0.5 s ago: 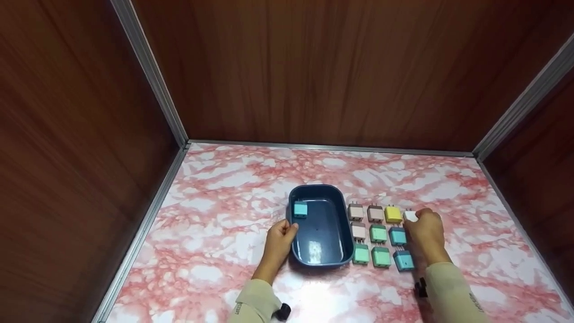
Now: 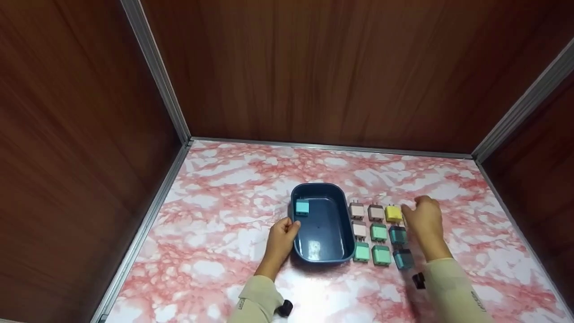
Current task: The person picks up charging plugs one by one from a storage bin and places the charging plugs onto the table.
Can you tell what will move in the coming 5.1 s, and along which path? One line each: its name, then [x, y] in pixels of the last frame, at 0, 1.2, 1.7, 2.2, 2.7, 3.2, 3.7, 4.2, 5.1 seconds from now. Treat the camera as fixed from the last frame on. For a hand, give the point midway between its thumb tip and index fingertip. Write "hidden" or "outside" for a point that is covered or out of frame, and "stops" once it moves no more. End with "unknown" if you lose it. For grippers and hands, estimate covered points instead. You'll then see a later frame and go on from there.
teal charging plug: [302, 207] [302, 207] [302, 207] [302, 207] [302, 206] [301, 206] [301, 206] [303, 205] [321, 201]
right hand: [413, 199] [330, 193] [317, 197] [310, 203] [309, 203] [307, 202] [307, 202] [308, 202] [324, 197]

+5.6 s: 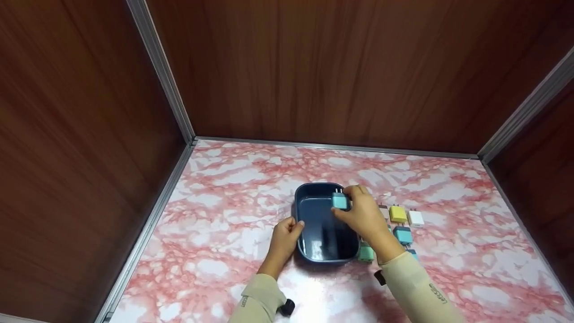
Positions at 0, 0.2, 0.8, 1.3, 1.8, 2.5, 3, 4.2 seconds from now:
teal charging plug: [340, 201] [348, 201] [362, 205] [377, 209] [396, 215] [425, 227] [426, 236] [423, 239]
right hand: [343, 198] [350, 198] [366, 201] [381, 205] [400, 211] [427, 223] [429, 231] [426, 234]

